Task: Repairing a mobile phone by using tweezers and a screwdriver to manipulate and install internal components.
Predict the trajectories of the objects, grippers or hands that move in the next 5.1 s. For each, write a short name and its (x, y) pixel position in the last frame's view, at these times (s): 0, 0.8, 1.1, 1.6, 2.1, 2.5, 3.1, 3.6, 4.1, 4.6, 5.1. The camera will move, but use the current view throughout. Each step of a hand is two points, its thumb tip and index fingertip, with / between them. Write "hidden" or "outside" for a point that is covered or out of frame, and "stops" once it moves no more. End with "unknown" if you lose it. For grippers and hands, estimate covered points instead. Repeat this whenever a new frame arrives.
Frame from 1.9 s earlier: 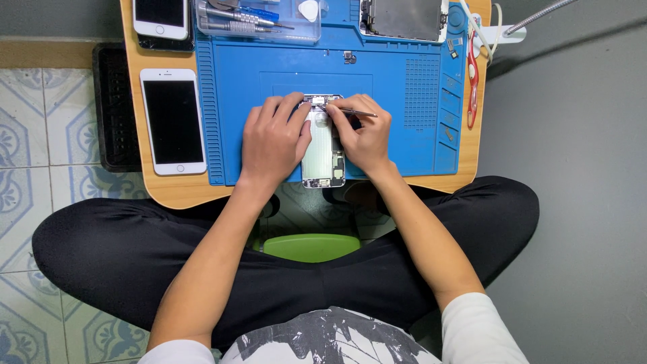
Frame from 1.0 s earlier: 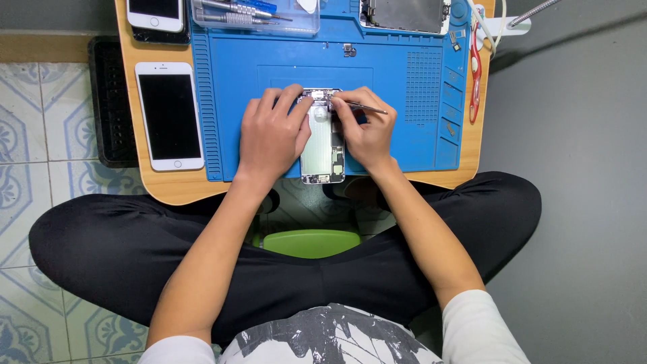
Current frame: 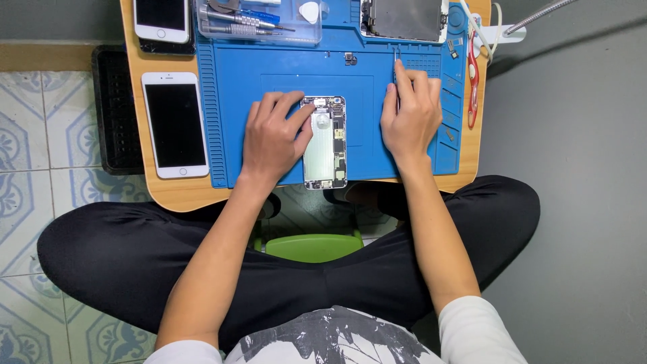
blue-handled screwdriver: (257, 18) (257, 18) (257, 18) (257, 18) (257, 18) (257, 18) (257, 18) (257, 18) (257, 18) (257, 18) (282, 12)
right hand: (394, 82)/(396, 61) (322, 104)/(324, 103) (322, 105)/(319, 107) (326, 107)/(320, 111) (324, 108)/(321, 112) (324, 108)/(322, 111) (325, 108)/(323, 113) (325, 109)/(323, 112) (326, 107)/(323, 108) (330, 89)/(325, 84) (267, 14)/(273, 12)

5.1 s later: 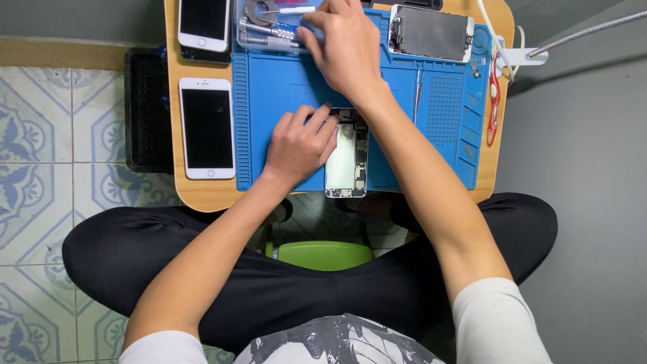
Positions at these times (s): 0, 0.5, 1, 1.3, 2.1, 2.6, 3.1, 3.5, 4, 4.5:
blue-handled screwdriver: (318, 28) (351, 23) (407, 98) (399, 104) (367, 104) stops
right hand: (301, 28)/(307, 27) (353, 29)/(355, 24) (398, 99)/(403, 86) (389, 104)/(403, 87) (354, 109)/(381, 90) (351, 111)/(374, 91) (350, 111)/(372, 92) (353, 111)/(380, 87) (349, 113)/(376, 90) (349, 114)/(375, 91)

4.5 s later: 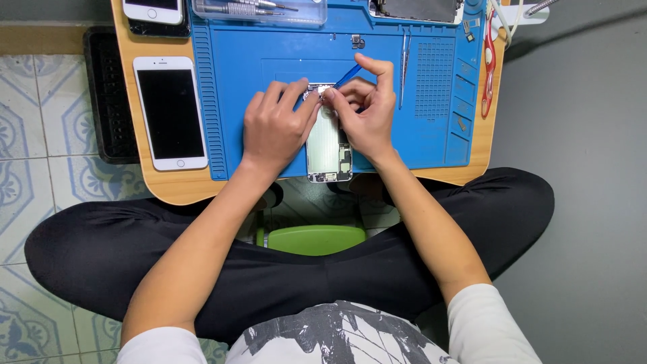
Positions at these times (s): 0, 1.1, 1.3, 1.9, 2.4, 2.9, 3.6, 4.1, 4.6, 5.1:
blue-handled screwdriver: (345, 78) (346, 78) (349, 78) (337, 83) (333, 84) stops
right hand: (328, 91)/(355, 62) (330, 89)/(358, 62) (335, 86)/(362, 63) (330, 90)/(346, 71) (328, 91)/(341, 74) (327, 93)/(339, 77) (327, 94)/(339, 78) (327, 94)/(339, 76) (325, 92)/(335, 74) (327, 89)/(332, 77)

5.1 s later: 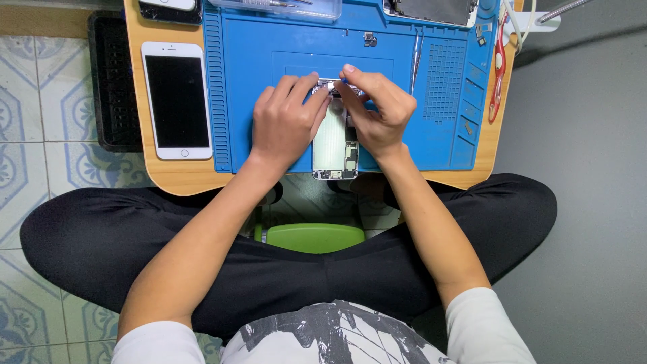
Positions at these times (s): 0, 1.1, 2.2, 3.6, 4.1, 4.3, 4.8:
blue-handled screwdriver: (343, 80) (338, 79) (338, 80) (323, 89) (346, 73) (352, 71) (358, 82)
left hand: (327, 94)/(323, 91) (327, 94)/(323, 89) (326, 94)/(322, 91) (321, 96)/(317, 96) (325, 105)/(322, 92) stops
right hand: (338, 85)/(345, 73) (339, 80)/(339, 72) (338, 81)/(337, 70) (326, 88)/(321, 93) (343, 76)/(348, 70) (351, 72)/(354, 64) (354, 78)/(344, 73)

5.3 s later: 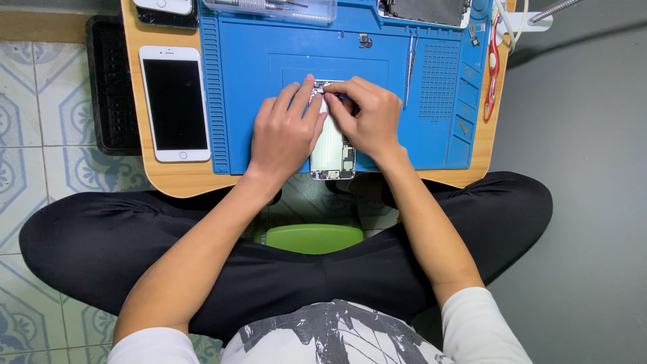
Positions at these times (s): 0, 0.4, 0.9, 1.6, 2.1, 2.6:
blue-handled screwdriver: (343, 97) (342, 96) (343, 95) (370, 78) (392, 68) (372, 65)
left hand: (324, 111)/(318, 97) (324, 111)/(319, 96) (324, 111)/(319, 97) (323, 111)/(319, 98) (309, 106)/(326, 91) (312, 104)/(327, 92)
right hand: (330, 92)/(324, 91) (330, 90)/(326, 90) (329, 90)/(325, 91) (360, 73)/(350, 68) (391, 59)/(378, 61) (366, 60)/(361, 54)

